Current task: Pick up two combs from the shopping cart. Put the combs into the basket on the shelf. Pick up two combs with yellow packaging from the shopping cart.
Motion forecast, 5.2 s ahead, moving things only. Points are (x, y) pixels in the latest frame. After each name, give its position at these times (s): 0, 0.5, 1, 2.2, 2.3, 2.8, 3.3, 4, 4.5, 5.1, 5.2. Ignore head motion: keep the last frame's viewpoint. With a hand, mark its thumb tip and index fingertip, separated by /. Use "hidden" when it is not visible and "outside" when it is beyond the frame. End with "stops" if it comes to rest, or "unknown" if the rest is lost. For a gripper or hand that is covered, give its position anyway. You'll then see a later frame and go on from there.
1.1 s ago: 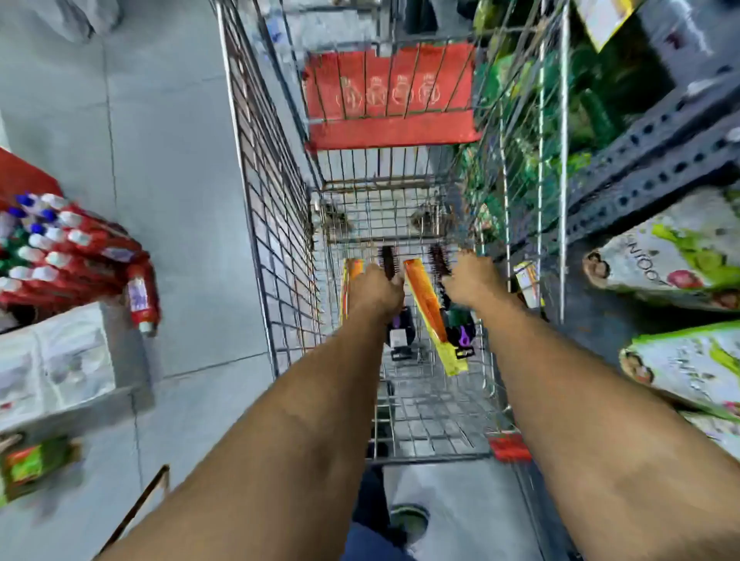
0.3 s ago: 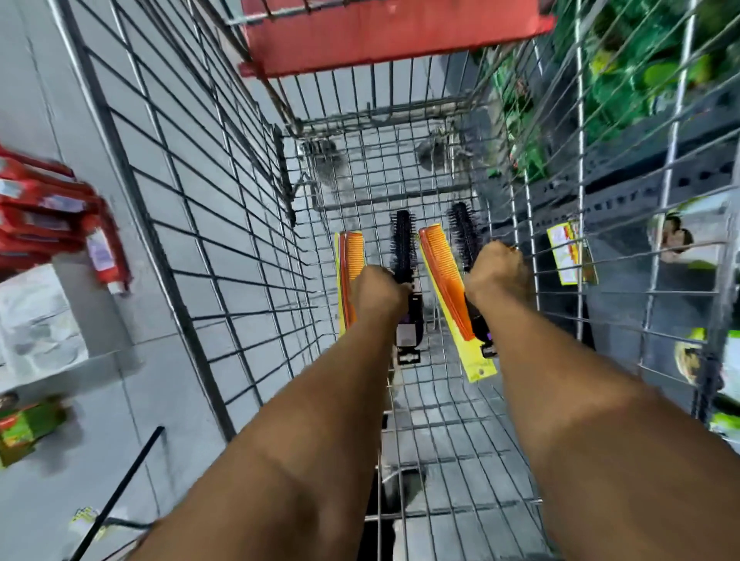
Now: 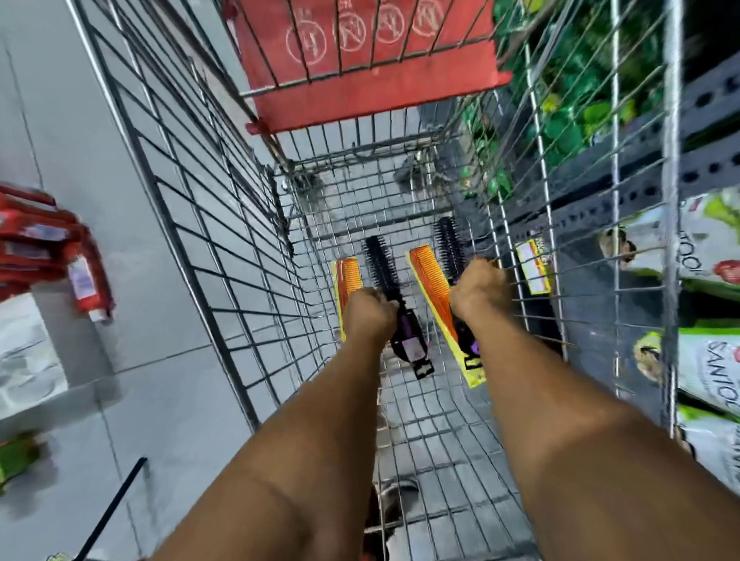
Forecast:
black and purple round hairbrush: (395, 303) (433, 314) hidden hidden hidden hidden hidden hidden hidden hidden hidden
black and purple round hairbrush: (459, 288) (536, 292) hidden hidden hidden outside hidden hidden hidden hidden hidden
orange comb in yellow packaging: (348, 310) (348, 310) (348, 310) (348, 310) (348, 310) (348, 310) (348, 310) (348, 310) (348, 310) (348, 330) (343, 330)
left hand: (396, 302)/(387, 309) (431, 308)/(413, 330) unknown
right hand: (472, 288)/(469, 289) (523, 282)/(536, 294) unknown

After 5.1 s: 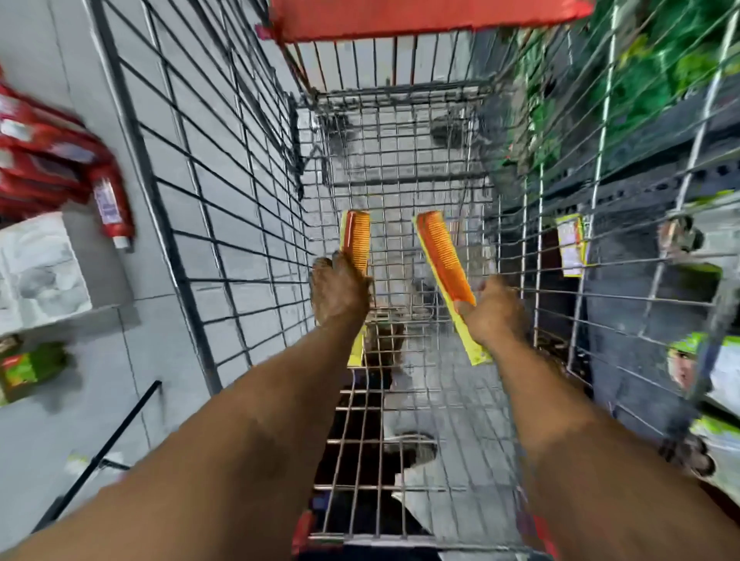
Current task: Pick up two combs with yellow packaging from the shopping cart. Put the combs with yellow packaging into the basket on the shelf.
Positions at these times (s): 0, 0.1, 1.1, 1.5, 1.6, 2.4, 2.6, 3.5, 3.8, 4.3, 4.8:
orange comb in yellow packaging: (356, 287) (352, 286) (379, 295) (547, 486) outside outside outside outside outside outside outside
orange comb in yellow packaging: (452, 287) (447, 286) (521, 382) outside hidden hidden hidden outside outside outside outside
left hand: (369, 278)/(341, 260) (365, 278)/(336, 267) (367, 329)/(375, 354) unknown
right hand: (459, 302)/(480, 288) (455, 301)/(474, 289) (530, 407)/(517, 392) unknown

